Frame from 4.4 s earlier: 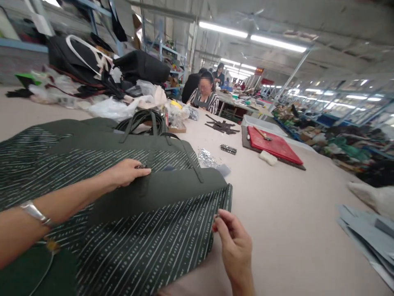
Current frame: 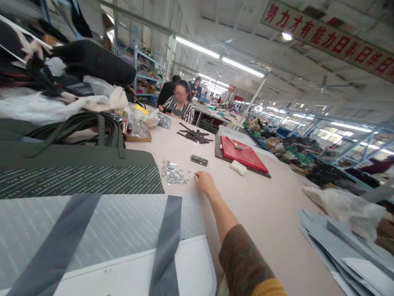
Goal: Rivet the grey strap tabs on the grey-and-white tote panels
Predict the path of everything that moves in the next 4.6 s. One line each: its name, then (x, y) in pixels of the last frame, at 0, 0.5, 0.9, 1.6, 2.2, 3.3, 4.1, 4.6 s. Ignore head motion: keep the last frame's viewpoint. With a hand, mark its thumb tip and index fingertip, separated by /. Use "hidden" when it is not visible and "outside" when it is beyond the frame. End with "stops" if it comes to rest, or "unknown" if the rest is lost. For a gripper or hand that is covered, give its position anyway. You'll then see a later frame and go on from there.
green patterned tote panel with grey-and-white back: hidden hidden hidden (86, 285) (82, 283) (91, 272) (82, 271) (82, 269)
white-wrapped metal setting tool: hidden hidden hidden hidden hidden (250, 277) (145, 257) (130, 261)
small silver washer: hidden hidden (174, 186) (99, 278) (98, 280) (99, 276) stops
right hand: (192, 179)/(194, 176) (186, 175)/(189, 172) (174, 188)/(175, 196) (119, 272)/(106, 283) (119, 267)/(107, 281) (252, 267)/(250, 258) (172, 221)/(166, 232) (159, 218)/(150, 230)

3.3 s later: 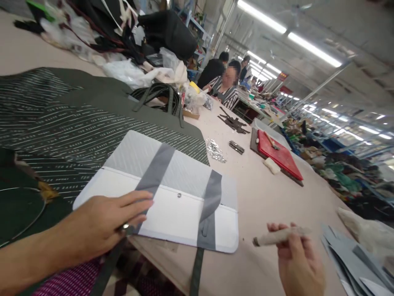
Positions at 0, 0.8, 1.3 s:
white-wrapped metal setting tool: (280, 237) (201, 198) (196, 195)
right hand: (284, 232)/(282, 227) (222, 183)/(218, 188) (217, 177)/(212, 182)

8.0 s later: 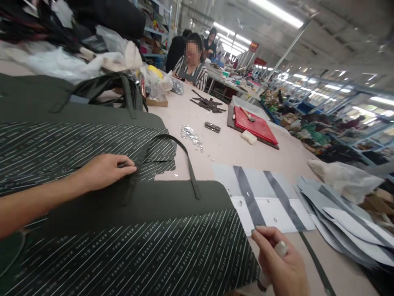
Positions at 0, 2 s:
green patterned tote panel with grey-and-white back: (135, 237) (133, 245)
white-wrapped metal setting tool: (273, 263) (179, 229)
left hand: (133, 168)/(131, 170) (164, 207)/(154, 204)
right hand: (246, 230)/(247, 234) (169, 228)/(166, 233)

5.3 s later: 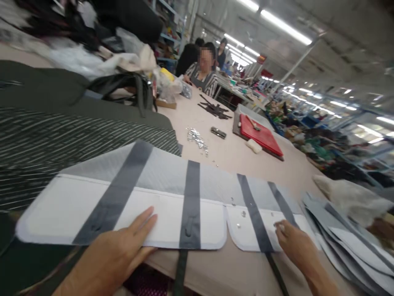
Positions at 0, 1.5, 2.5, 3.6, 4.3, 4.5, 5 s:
green patterned tote panel with grey-and-white back: (132, 200) (133, 204) (128, 197) (127, 196) (127, 195) (128, 194) (124, 196)
white-wrapped metal setting tool: hidden hidden (180, 192) (178, 193) (163, 189) (148, 187) (123, 171)
small silver washer: (275, 225) (153, 195) (152, 196) (152, 196) (152, 196) (152, 196) hidden
left hand: (142, 238)/(153, 219) (148, 248)/(156, 223) (62, 224)/(91, 213) (142, 215)/(157, 199) unknown
right hand: (276, 225)/(271, 227) (162, 194)/(162, 196) (206, 163)/(199, 169) (197, 171)/(194, 174) (190, 167)/(177, 172) (164, 172)/(152, 177) (104, 161)/(107, 175)

